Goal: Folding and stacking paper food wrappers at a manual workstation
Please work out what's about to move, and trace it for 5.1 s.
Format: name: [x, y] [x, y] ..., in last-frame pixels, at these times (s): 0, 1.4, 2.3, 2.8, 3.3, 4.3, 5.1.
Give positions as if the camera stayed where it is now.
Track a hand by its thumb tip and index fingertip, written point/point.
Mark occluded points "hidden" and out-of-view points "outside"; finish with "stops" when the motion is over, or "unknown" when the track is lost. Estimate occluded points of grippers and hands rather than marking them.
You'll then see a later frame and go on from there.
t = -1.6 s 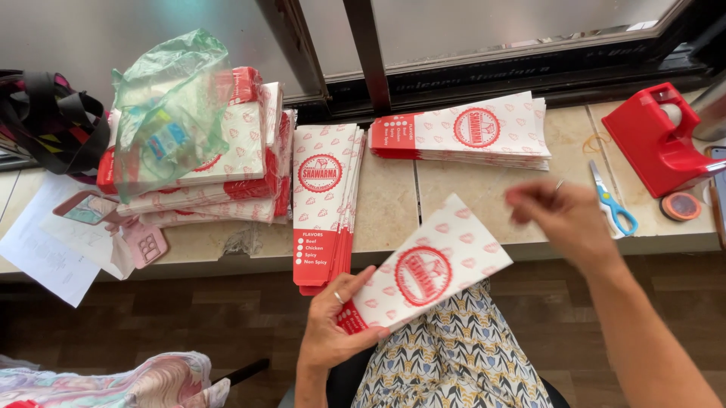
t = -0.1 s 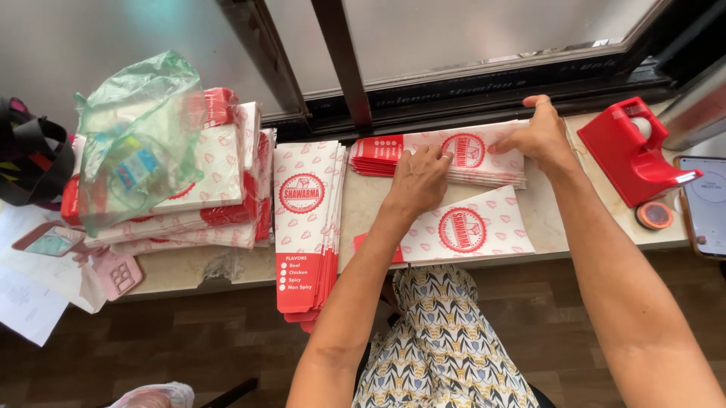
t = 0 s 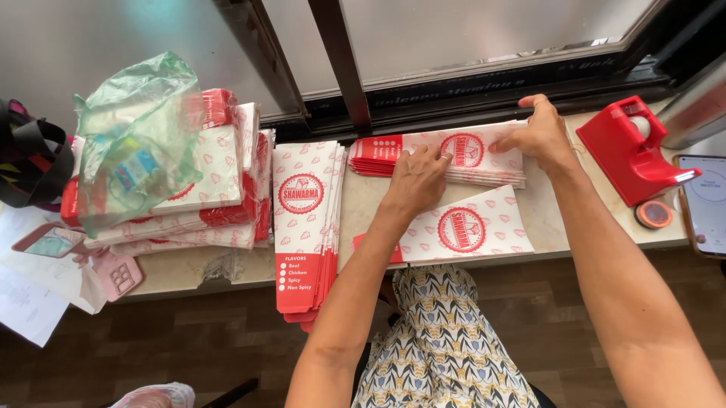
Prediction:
small bunch of red and white shawarma wrappers: [451, 231] [451, 231] [451, 231] [451, 231] [446, 234] [451, 261] [304, 278]
left hand: [441, 176]/[448, 161] [388, 168]/[362, 165] [421, 183]/[413, 141] [421, 186]/[409, 131] [432, 269]/[419, 240] [413, 311]/[406, 263] [281, 344]/[240, 294]
right hand: [491, 151]/[520, 107] [508, 161]/[512, 142] [493, 188]/[484, 118] [484, 164]/[489, 110] [464, 264]/[456, 238] [513, 241]/[517, 227] [558, 204]/[561, 196]

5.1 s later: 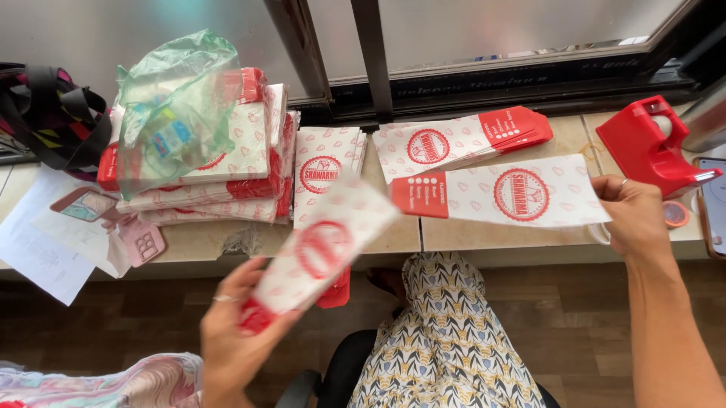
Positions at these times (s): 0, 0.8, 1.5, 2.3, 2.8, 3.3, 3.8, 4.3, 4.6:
small bunch of red and white shawarma wrappers: [320, 254] [456, 268] [337, 263] [373, 274] [394, 274] [379, 280] [378, 270] [490, 220] [497, 211]
red and white shawarma wrapper: [501, 194] [481, 203] hidden hidden hidden hidden hidden hidden hidden
red and white shawarma wrapper: hidden hidden hidden [493, 222] [475, 201] [475, 201] hidden hidden hidden
red and white shawarma wrapper: hidden hidden hidden hidden hidden [490, 236] [476, 214] hidden hidden
left hand: [297, 311]/[261, 261] [411, 314]/[394, 252] [314, 327]/[276, 271] [340, 326]/[315, 270] [357, 331]/[333, 272] [343, 333]/[318, 273] [344, 332]/[319, 272] [345, 244]/[320, 218] [335, 243]/[315, 221]
right hand: [572, 199]/[576, 191] [518, 238]/[520, 212] [574, 188]/[571, 180] [563, 219]/[555, 196] [520, 207]/[519, 201] [540, 199]/[539, 193] [521, 206]/[515, 206] [554, 184]/[549, 181] [525, 204]/[518, 179]

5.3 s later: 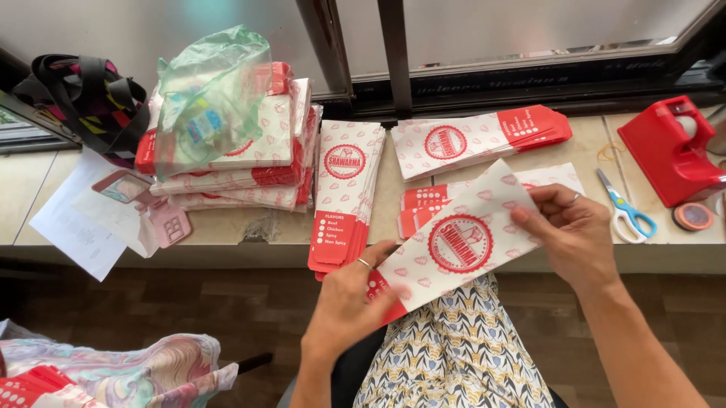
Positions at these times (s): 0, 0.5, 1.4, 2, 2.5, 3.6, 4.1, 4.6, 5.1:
small bunch of red and white shawarma wrappers: [451, 247] [459, 260] [323, 261] [449, 271] [348, 269] [315, 271] [448, 277] [316, 271] [435, 282]
red and white shawarma wrapper: hidden hidden hidden hidden hidden hidden hidden [521, 196] [502, 202]
left hand: [404, 290]/[391, 244] [419, 313]/[411, 254] [304, 323]/[282, 274] [396, 325]/[386, 265] [321, 328]/[302, 279] [294, 334]/[272, 287] [402, 326]/[393, 268] [294, 333]/[271, 286] [395, 330]/[385, 273]
right hand: [514, 216]/[520, 197] [535, 222]/[527, 214] [593, 182]/[591, 177] [523, 238]/[523, 212] [600, 187]/[595, 170] [586, 183]/[585, 176] [514, 249]/[513, 227] [581, 178]/[582, 174] [503, 258]/[498, 234]

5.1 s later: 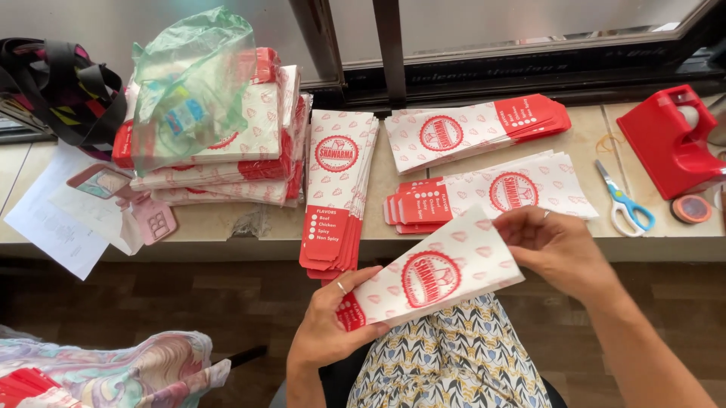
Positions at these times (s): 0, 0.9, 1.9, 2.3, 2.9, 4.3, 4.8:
small bunch of red and white shawarma wrappers: [429, 278] [325, 274] [294, 270] [343, 259] [387, 261] [428, 277] [345, 270]
left hand: [388, 327]/[378, 269] [304, 335]/[279, 287] [277, 335]/[248, 289] [320, 322]/[297, 273] [354, 319]/[337, 267] [388, 329]/[377, 274] [320, 330]/[298, 280]
right hand: [498, 252]/[493, 227] [597, 166]/[592, 160] [572, 168]/[576, 166] [592, 172]/[582, 172] [560, 177]/[557, 171] [496, 248]/[491, 226] [609, 193]/[591, 163]

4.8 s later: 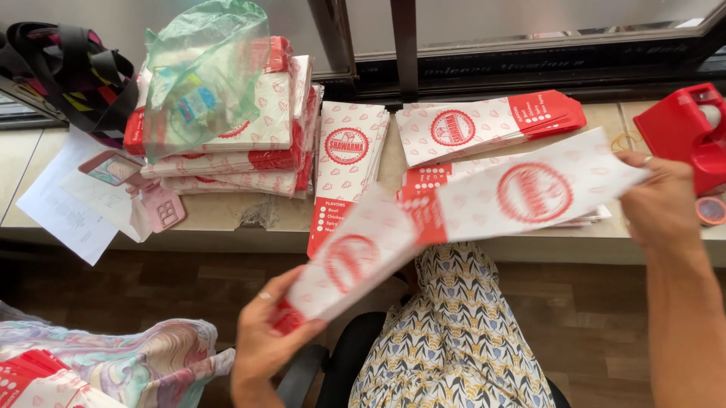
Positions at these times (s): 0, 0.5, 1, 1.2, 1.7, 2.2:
small bunch of red and white shawarma wrappers: [349, 263] [412, 241] [504, 192] [502, 191] [500, 193] [498, 187]
left hand: [324, 321]/[303, 271] [366, 303]/[354, 245] [473, 235]/[464, 173] [481, 245]/[471, 167] [459, 234]/[475, 158] [488, 216]/[473, 165]
right hand: [620, 192]/[603, 162] [569, 183]/[564, 183] [593, 181]/[581, 183] [585, 170]/[588, 144] [542, 225]/[510, 154] [518, 199]/[507, 157]

